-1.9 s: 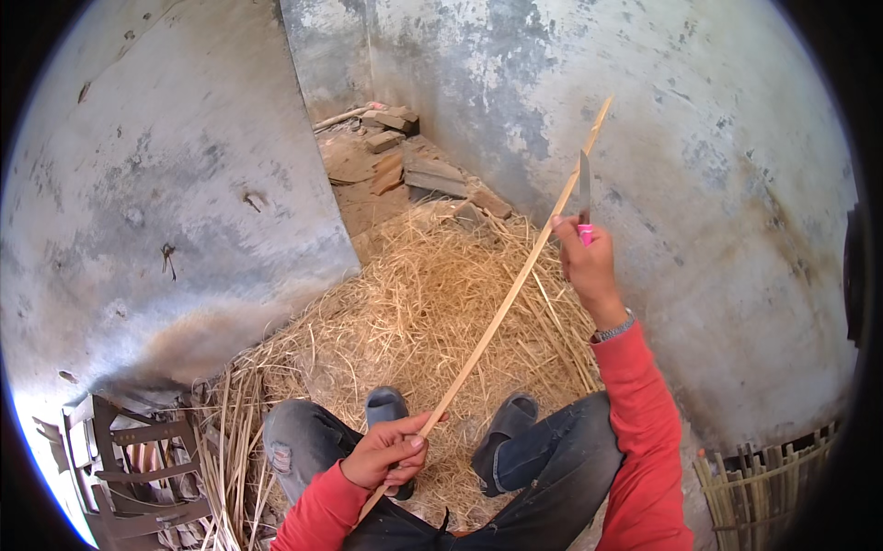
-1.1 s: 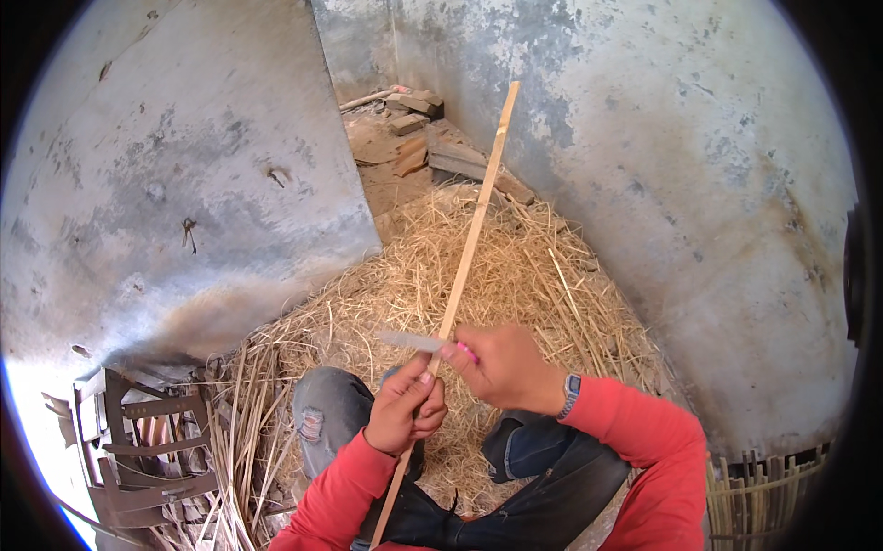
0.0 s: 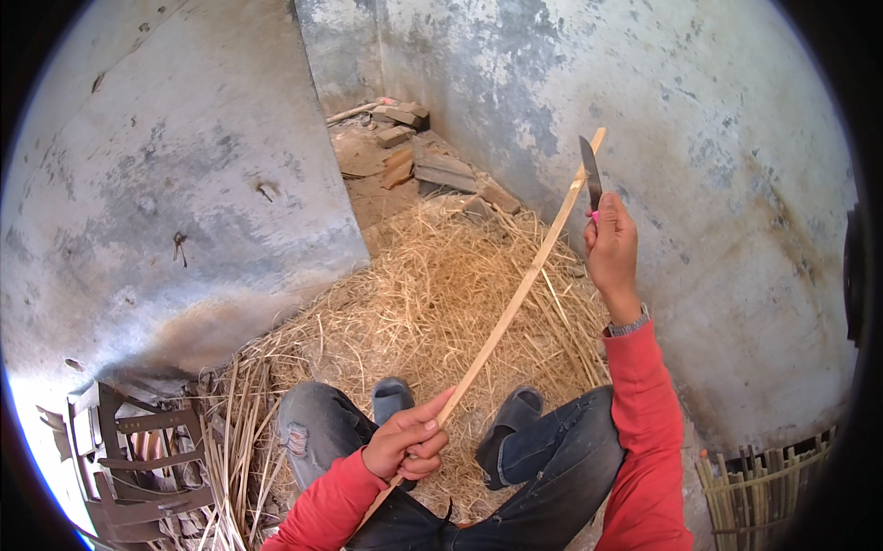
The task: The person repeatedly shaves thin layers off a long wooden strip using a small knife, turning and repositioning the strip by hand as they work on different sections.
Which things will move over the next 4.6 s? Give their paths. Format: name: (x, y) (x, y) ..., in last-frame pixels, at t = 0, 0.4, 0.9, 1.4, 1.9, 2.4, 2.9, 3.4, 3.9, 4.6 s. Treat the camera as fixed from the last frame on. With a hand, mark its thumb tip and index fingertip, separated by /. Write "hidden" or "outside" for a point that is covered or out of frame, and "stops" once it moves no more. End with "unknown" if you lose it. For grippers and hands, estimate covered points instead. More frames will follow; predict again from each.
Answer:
long thin wooden strip: (498, 331) (495, 324) (469, 315) (458, 321) (455, 324) (449, 314) (447, 313) (453, 309) (459, 304) (440, 309)
small knife with pink handle: (595, 194) (567, 203) (475, 278) (516, 228) (488, 266) (490, 259) (472, 275) (543, 213) (490, 263) (441, 321)
left hand: (433, 425)/(457, 389) (429, 428)/(453, 389) (415, 412)/(432, 370) (411, 418)/(428, 375) (411, 411)/(430, 370) (403, 415)/(420, 373) (404, 409)/(421, 367) unknown
right hand: (605, 196)/(587, 216) (580, 208)/(568, 225) (488, 281)/(479, 284) (531, 232)/(534, 258) (499, 267)/(493, 277) (501, 261)/(501, 277) (488, 273)/(485, 286) (551, 216)/(543, 240) (502, 265)/(501, 282) (454, 327)/(459, 329)

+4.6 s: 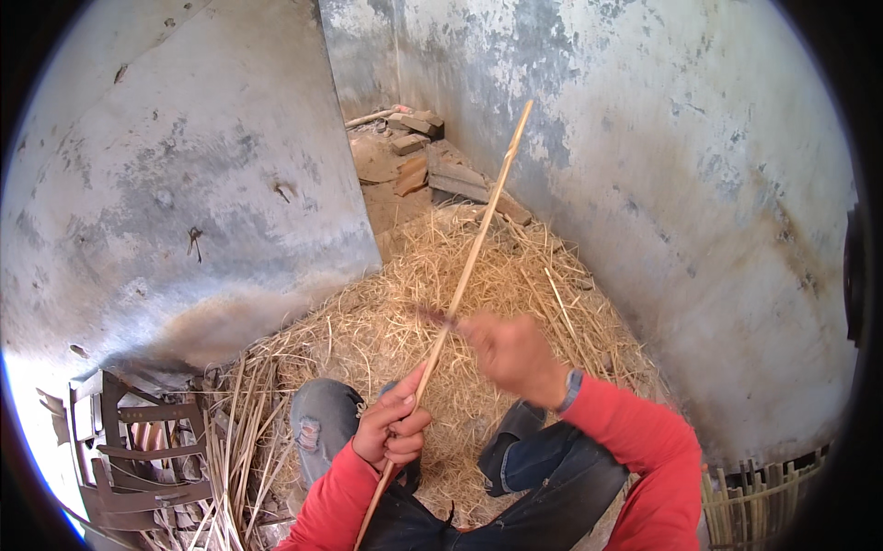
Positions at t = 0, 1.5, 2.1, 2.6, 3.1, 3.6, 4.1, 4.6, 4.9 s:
long thin wooden strip: (451, 313) (448, 322) (516, 317) (472, 309) (470, 301) (539, 306) (490, 282) (499, 290) (492, 282)
small knife with pink handle: (453, 324) (426, 353) (582, 219) (477, 296) (458, 325) (591, 221) (518, 263) (535, 250) (482, 300)
left hand: (412, 402)/(430, 362) (409, 393)/(432, 358) (442, 427)/(462, 395) (426, 413)/(435, 376) (420, 404)/(434, 370) (437, 435)/(457, 410) (422, 420)/(432, 385) stops
right hand: (464, 329)/(469, 333) (440, 350)/(450, 359) (560, 226)/(560, 250) (490, 297)/(500, 315) (458, 330)/(476, 353) (582, 222)/(575, 250) (529, 267)/(533, 295) (545, 251)/(547, 286) (502, 292)/(502, 311)

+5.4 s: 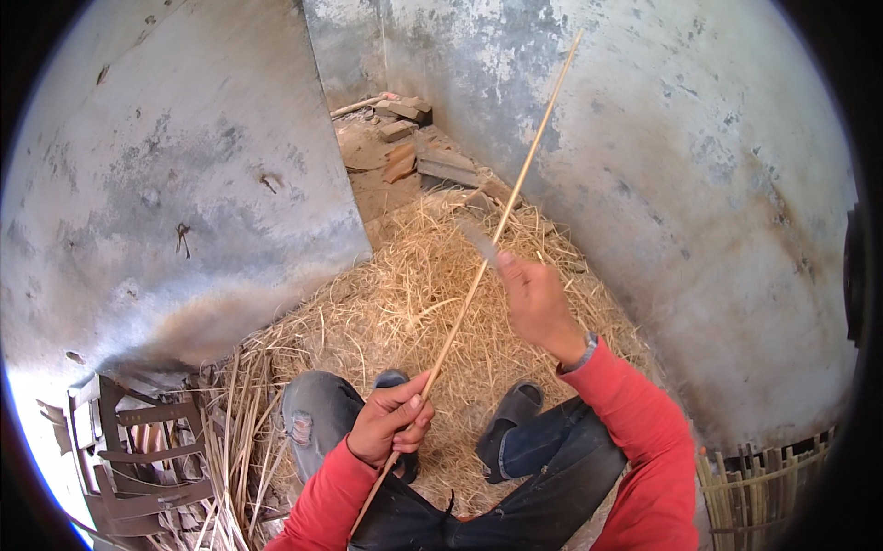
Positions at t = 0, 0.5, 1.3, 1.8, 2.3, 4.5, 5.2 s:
long thin wooden strip: (479, 277) (498, 281) (475, 282) (461, 283) (458, 282) (513, 233) (498, 247)
small knife with pink handle: (493, 256) (547, 183) (424, 355) (440, 343) (422, 361) (481, 312) (468, 330)
right hand: (496, 266)/(495, 290) (554, 186)/(549, 209) (438, 353)/(452, 370) (458, 331)/(464, 342) (441, 355)/(447, 360) (498, 317)/(496, 319) (478, 324)/(486, 337)

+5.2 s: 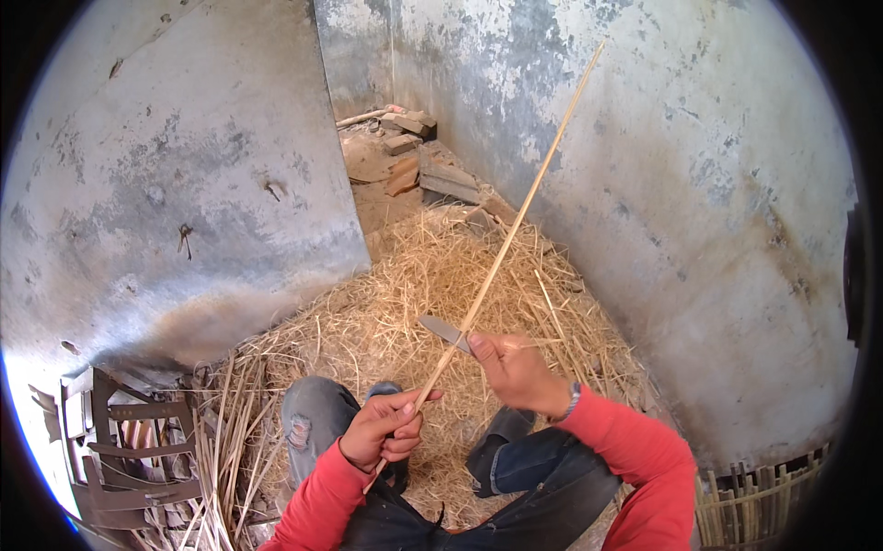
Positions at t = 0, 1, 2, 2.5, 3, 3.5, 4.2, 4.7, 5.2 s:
long thin wooden strip: (497, 263) (511, 255) (507, 241) (497, 249) (525, 277) (498, 407) (523, 410) (467, 409) (540, 456)
small knife with pink handle: (464, 343) (487, 339) (495, 298) (453, 330) (468, 352) (483, 511) (477, 527) (534, 512) (507, 505)
left hand: (411, 404)/(440, 392) (430, 403)/(440, 381) (411, 408)/(437, 394) (406, 404)/(433, 388) (419, 430)/(449, 413) (416, 546)/(429, 519) outside/(443, 530) (418, 524)/(432, 504) outside/(454, 549)
right hand: (474, 338)/(481, 350) (470, 365)/(477, 355) (508, 304)/(517, 323) (472, 331)/(482, 344) (499, 340)/(499, 356) (460, 522)/(457, 517) (466, 533)/(469, 535) (501, 528)/(505, 519) (524, 520)/(516, 508)

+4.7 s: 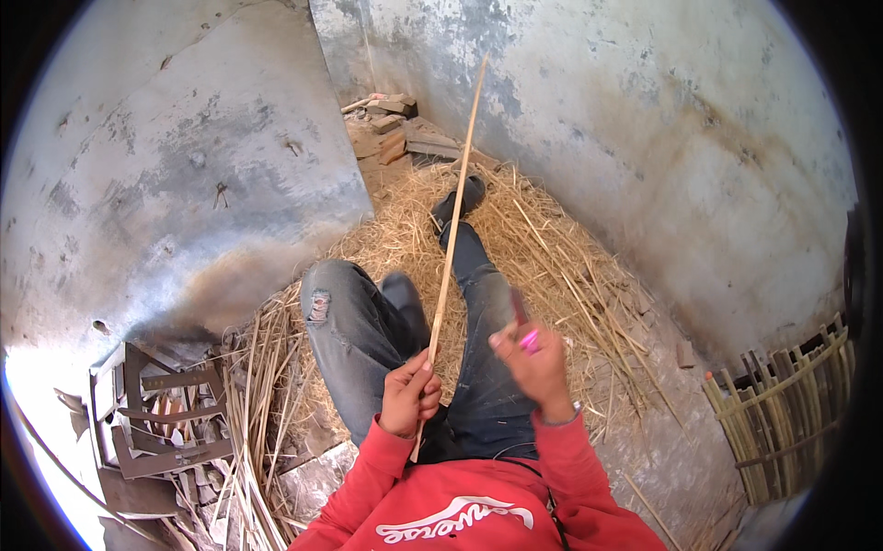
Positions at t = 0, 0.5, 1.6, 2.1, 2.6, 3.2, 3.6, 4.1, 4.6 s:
long thin wooden strip: (451, 242) (511, 259) (506, 253) (506, 255) (489, 231) (416, 222) (442, 211) (444, 206) (427, 223)
small knife with pink handle: (524, 325) (492, 298) (505, 256) (476, 294) (475, 306) (497, 259) (476, 250) (472, 253) (485, 232)
left hand: (428, 364)/(439, 347) (436, 392)/(462, 379) (421, 387)/(448, 378) (421, 385)/(450, 376) (427, 377)/(438, 355) (400, 342)/(403, 322) (414, 360)/(409, 335) (410, 361)/(405, 335) (394, 360)/(400, 336)
right hand: (498, 342)/(503, 341) (508, 302)/(504, 311) (509, 261)/(509, 281) (484, 293)/(490, 325) (466, 323)/(476, 325) (479, 272)/(492, 273) (451, 265)/(454, 267) (456, 271)/(467, 275) (493, 240)/(494, 256)

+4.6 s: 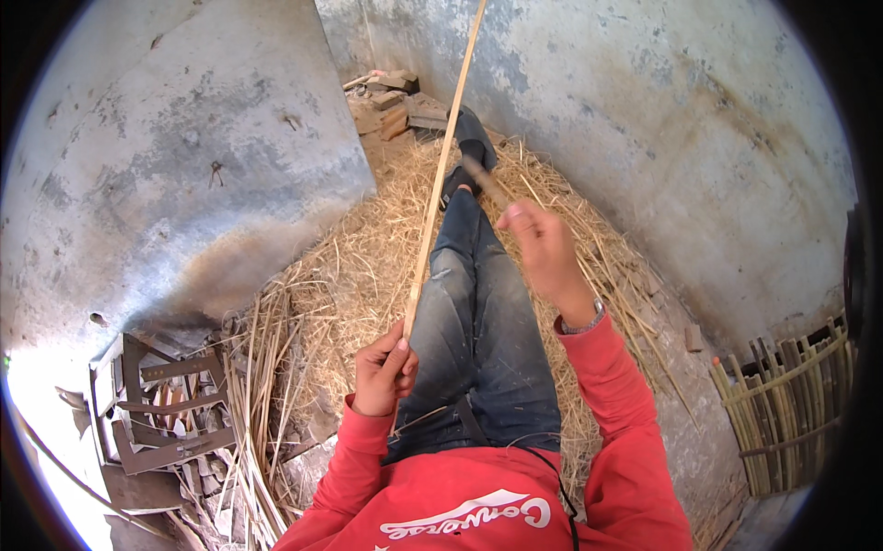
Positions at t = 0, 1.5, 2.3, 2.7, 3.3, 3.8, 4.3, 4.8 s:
long thin wooden strip: (436, 193) (524, 206) (486, 202) (496, 207) (506, 204) (495, 202) (503, 206) (397, 149)
small knife with pink handle: (501, 201) (570, 131) (459, 279) (474, 264) (463, 291) (489, 241) (488, 267) (511, 274)
left hand: (402, 341)/(408, 315) (421, 389)/(432, 364) (432, 353)/(447, 333) (427, 359)/(445, 338) (428, 361)/(454, 342) (421, 358)/(450, 337) (427, 355)/(458, 336) (462, 300)/(443, 258)
right hand: (511, 210)/(510, 227) (577, 139)/(570, 155) (474, 279)/(477, 280) (479, 272)/(478, 284) (472, 285)/(482, 319) (485, 261)/(482, 278) (494, 264)/(500, 309) (470, 299)/(488, 302)

